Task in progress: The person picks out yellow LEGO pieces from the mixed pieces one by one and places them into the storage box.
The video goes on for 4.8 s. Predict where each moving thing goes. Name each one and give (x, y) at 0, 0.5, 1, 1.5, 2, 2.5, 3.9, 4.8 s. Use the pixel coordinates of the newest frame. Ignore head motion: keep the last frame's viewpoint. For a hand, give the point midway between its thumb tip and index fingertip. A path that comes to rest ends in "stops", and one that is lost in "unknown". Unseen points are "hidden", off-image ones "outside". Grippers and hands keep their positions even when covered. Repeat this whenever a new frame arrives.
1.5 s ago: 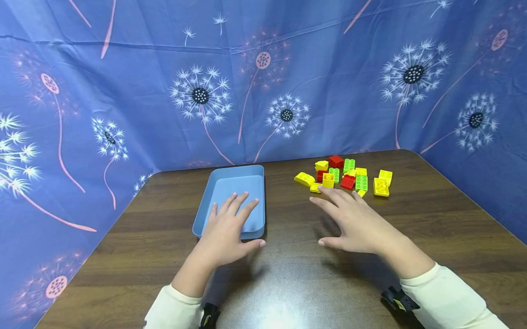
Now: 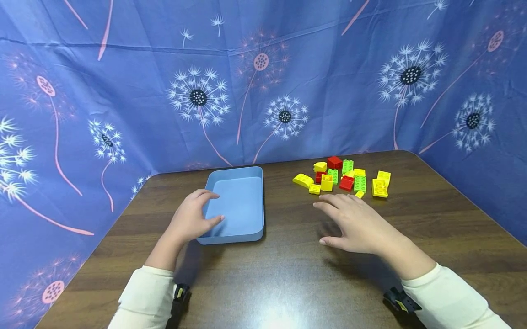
left hand: (225, 208) (220, 203) (207, 197) (204, 207) stops
right hand: (323, 224) (322, 224) (322, 224) (321, 226) (322, 228) (324, 227) (333, 193) (327, 183)

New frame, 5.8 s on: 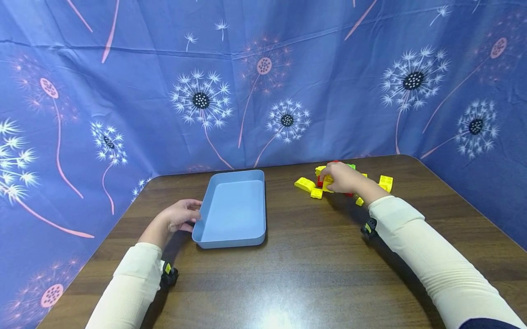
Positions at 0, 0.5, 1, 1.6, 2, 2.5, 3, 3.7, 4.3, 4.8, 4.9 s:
yellow square LEGO brick: (328, 184) (316, 181) (300, 184) (284, 183) (268, 184) (250, 190) (230, 200) (230, 203) (236, 202) stops
right hand: (331, 185) (318, 184) (303, 186) (285, 184) (269, 186) (250, 192) (229, 200) (230, 202) (235, 195) (262, 179) (269, 177)

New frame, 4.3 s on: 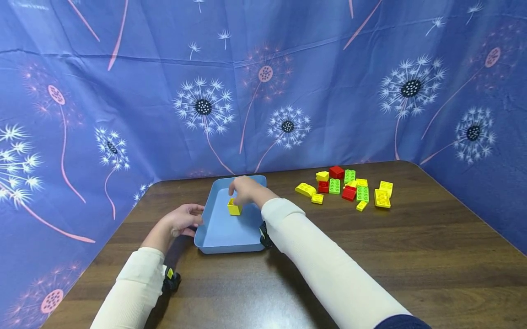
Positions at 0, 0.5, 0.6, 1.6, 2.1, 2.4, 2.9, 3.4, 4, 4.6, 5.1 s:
yellow sloped LEGO brick: (306, 190) (306, 190) (306, 190) (306, 190) (304, 192) (305, 193) (305, 193) (303, 188) (296, 180) (279, 178) (261, 184)
right hand: (236, 200) (263, 184) (270, 181) (299, 188) (304, 190) (305, 191) (305, 191) (303, 185) (296, 177) (279, 175) (260, 182)

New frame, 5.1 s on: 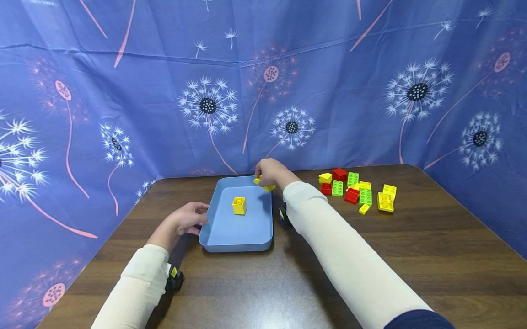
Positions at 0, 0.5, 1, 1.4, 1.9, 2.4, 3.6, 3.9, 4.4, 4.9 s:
yellow sloped LEGO brick: (264, 185) (254, 195) (254, 206) stops
right hand: (263, 182) (252, 193) (252, 202) (255, 199) (262, 197) (279, 194) (362, 192) (378, 197) (386, 200) (388, 203)

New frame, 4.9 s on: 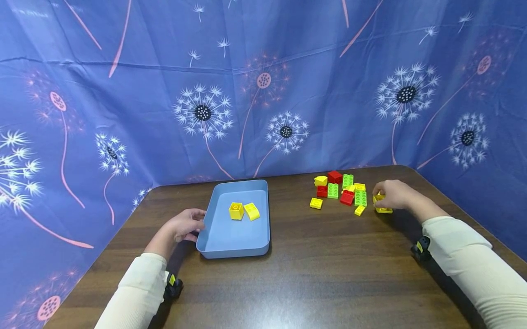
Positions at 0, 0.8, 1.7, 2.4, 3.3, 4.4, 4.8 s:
long yellow rectangular LEGO brick: (382, 203) (383, 203) (361, 199) (338, 200) (302, 198) (256, 197) (241, 209)
right hand: (382, 203) (383, 202) (360, 199) (338, 200) (301, 199) (253, 199) (238, 212)

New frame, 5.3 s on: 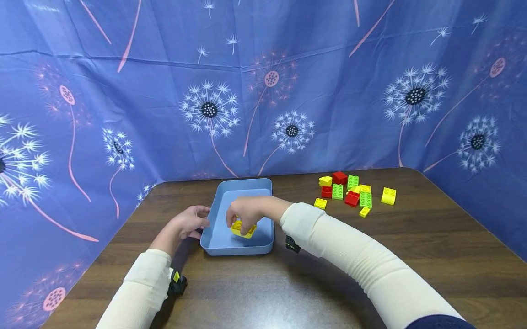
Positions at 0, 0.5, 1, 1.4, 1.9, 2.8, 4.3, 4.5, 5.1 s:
right hand: (239, 233) (241, 241) (242, 240) (242, 237) (252, 218) (289, 206) (354, 206) (363, 211) (369, 217)

